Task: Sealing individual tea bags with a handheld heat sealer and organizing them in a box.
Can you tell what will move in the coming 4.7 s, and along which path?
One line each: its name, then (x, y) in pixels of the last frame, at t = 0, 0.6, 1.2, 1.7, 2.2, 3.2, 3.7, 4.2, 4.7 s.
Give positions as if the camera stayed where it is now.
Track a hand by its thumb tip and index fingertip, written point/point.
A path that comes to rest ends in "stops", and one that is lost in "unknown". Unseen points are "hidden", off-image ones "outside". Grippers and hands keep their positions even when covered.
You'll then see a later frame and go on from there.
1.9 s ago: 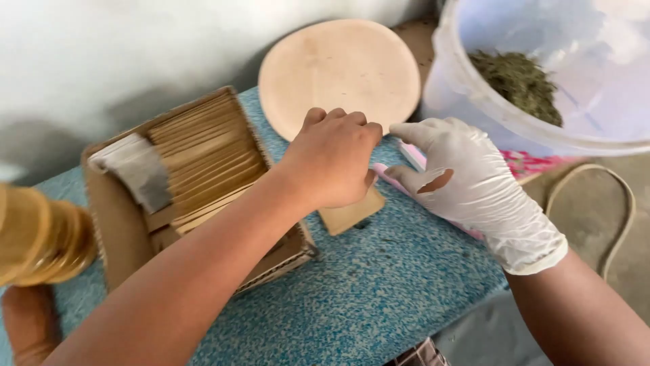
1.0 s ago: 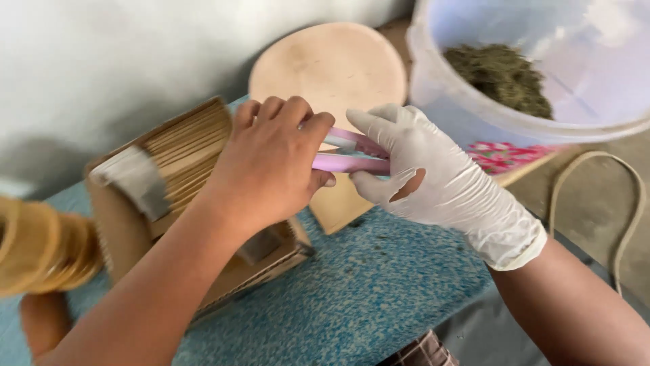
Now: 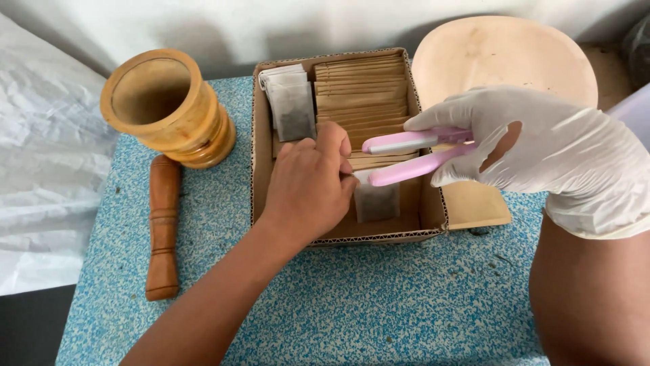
pink handheld heat sealer: (447, 150) (438, 141) (424, 130) (419, 128) (398, 134) (398, 130) (398, 131) (397, 133) (388, 131)
white filled tea bag: (377, 196) (357, 170) (357, 163) (357, 161) (354, 160) (353, 156) (355, 158) (356, 160) (346, 158)
left hand: (344, 181)/(342, 156) (326, 158)/(307, 132) (333, 151)/(311, 123) (343, 155)/(328, 158) (339, 159)/(322, 159) (335, 151)/(327, 148) (335, 152)/(322, 151) (343, 155)/(331, 118) (331, 145)/(324, 132)
right hand: (423, 129)/(449, 139) (439, 152)/(407, 118) (438, 130)/(396, 118) (429, 133)/(387, 129) (396, 142)/(380, 146) (385, 144)/(362, 128) (388, 144)/(365, 117) (391, 141)/(367, 130) (371, 144)/(378, 133)

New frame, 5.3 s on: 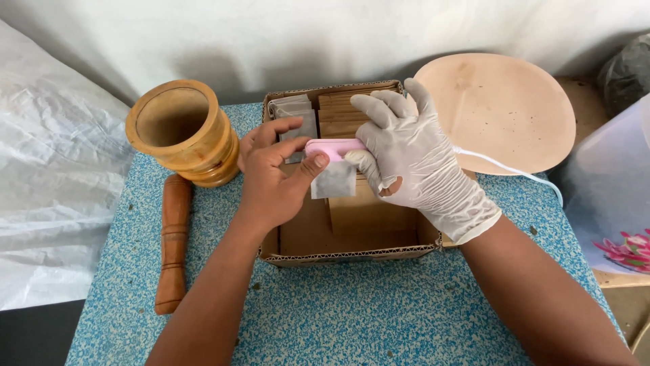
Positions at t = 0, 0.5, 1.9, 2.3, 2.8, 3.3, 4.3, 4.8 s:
pink handheld heat sealer: (368, 149) (369, 148) (368, 151) (354, 135) (348, 129) (369, 135) (370, 152) (371, 153)
white filled tea bag: (333, 176) (335, 179) (332, 181) (310, 165) (305, 158) (321, 161) (325, 178) (327, 178)
left hand: (326, 157)/(320, 144) (329, 153)/(323, 141) (324, 155)/(319, 136) (298, 136)/(298, 120) (293, 130)/(293, 113) (311, 139)/(311, 126) (320, 151)/(315, 146) (319, 155)/(310, 154)
right hand: (351, 160)/(365, 142) (345, 155)/(366, 144) (348, 159)/(363, 144) (338, 144)/(360, 133) (332, 138)/(351, 123) (353, 146)/(366, 125) (352, 158)/(374, 149) (354, 160)/(374, 153)

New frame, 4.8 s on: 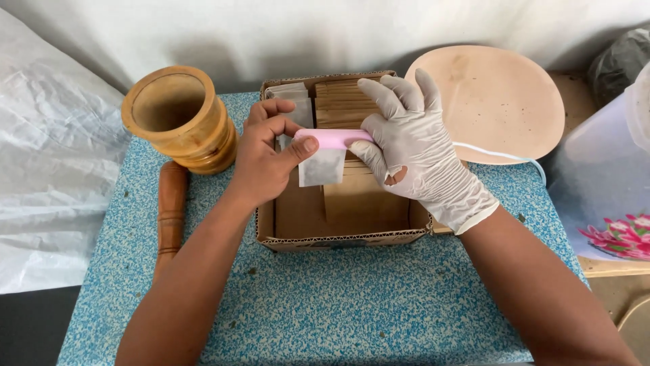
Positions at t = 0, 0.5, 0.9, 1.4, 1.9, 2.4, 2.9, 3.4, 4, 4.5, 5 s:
left hand: (314, 140)/(305, 140) (312, 139)/(305, 136) (312, 138)/(307, 135) (314, 139)/(307, 137) (313, 137)/(306, 136) (314, 137)/(307, 136) (314, 138)/(307, 135) (315, 138)/(307, 136) (326, 151)/(320, 115) (322, 151)/(313, 113) (322, 150)/(316, 118)
right hand: (349, 146)/(369, 140) (334, 157)/(333, 92) (337, 160)/(330, 111) (345, 143)/(348, 113) (356, 138)/(360, 115) (354, 139)/(355, 129) (356, 136)/(356, 117) (344, 142)/(352, 119) (349, 132)/(363, 127) (347, 134)/(358, 119) (348, 134)/(362, 127)

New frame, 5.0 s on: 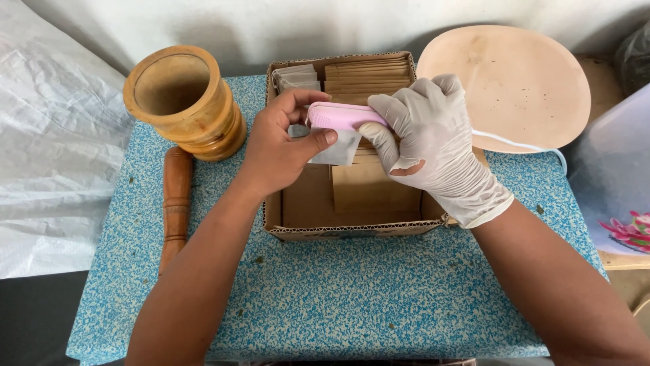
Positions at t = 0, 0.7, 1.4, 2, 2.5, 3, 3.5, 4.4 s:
left hand: (335, 135)/(329, 101) (329, 123)/(320, 127) (327, 120)/(319, 124) stops
right hand: (364, 118)/(378, 111) (363, 122)/(369, 105) (355, 136)/(348, 82) (375, 128)/(383, 102) (368, 126)/(375, 96) (358, 130)/(373, 92) (357, 130)/(372, 96) (352, 132)/(368, 102)

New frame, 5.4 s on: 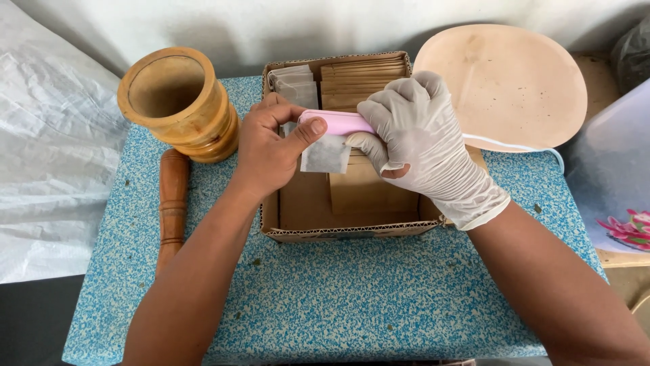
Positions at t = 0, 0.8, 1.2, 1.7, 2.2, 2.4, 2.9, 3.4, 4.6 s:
pink handheld heat sealer: (370, 124) (371, 125) (371, 125) (369, 125) (370, 125) (373, 125) (392, 136) (401, 131) (587, 216)
white filled tea bag: (325, 151) (326, 151) (326, 151) (326, 152) (327, 151) (328, 152) (354, 167) (352, 211) (352, 211)
left hand: (323, 122)/(317, 122) (325, 121)/(318, 121) (324, 121)/(317, 121) (324, 122)/(317, 124) (324, 122)/(317, 124) (325, 122)/(319, 126) (343, 146)/(342, 131) (348, 147)/(346, 103) (581, 192)/(580, 163)
right hand: (353, 128)/(371, 120) (342, 137)/(342, 98) (343, 136)/(341, 98) (342, 137)/(340, 99) (342, 138)/(342, 100) (373, 132)/(363, 100) (376, 152)/(402, 143) (381, 157)/(407, 136) (565, 217)/(604, 202)

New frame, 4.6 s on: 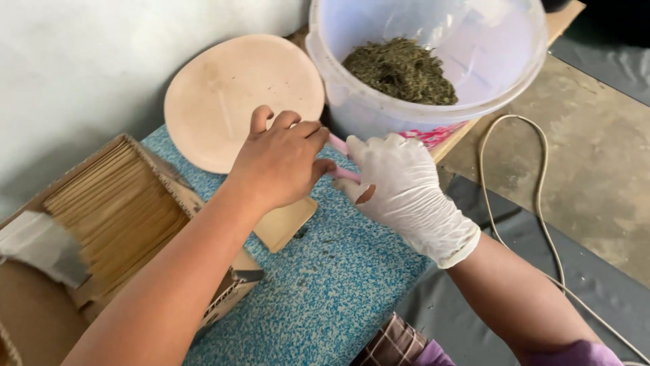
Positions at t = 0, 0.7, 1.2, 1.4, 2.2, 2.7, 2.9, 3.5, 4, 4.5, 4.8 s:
brown paper envelope: (281, 219) (281, 219) (281, 219) (281, 219) (283, 206) (277, 179) (253, 168) outside (29, 297) (14, 291) (14, 297)
left hand: (334, 161)/(325, 136) (321, 195)/(315, 167) (276, 210)/(283, 176) (271, 212)/(280, 183) (280, 218)/(286, 180) (276, 175)/(286, 163) (250, 194)/(237, 127) (97, 285)/outside (109, 286)/outside (81, 289)/outside (82, 297)/outside
right hand: (342, 185)/(358, 154) (348, 202)/(364, 164) (321, 198)/(329, 175) (319, 204)/(320, 183) (316, 213)/(318, 206) (305, 188)/(307, 185) (287, 164)/(290, 164) outside (25, 290)/(58, 296) (24, 279)/(42, 289) (12, 288)/(52, 299)

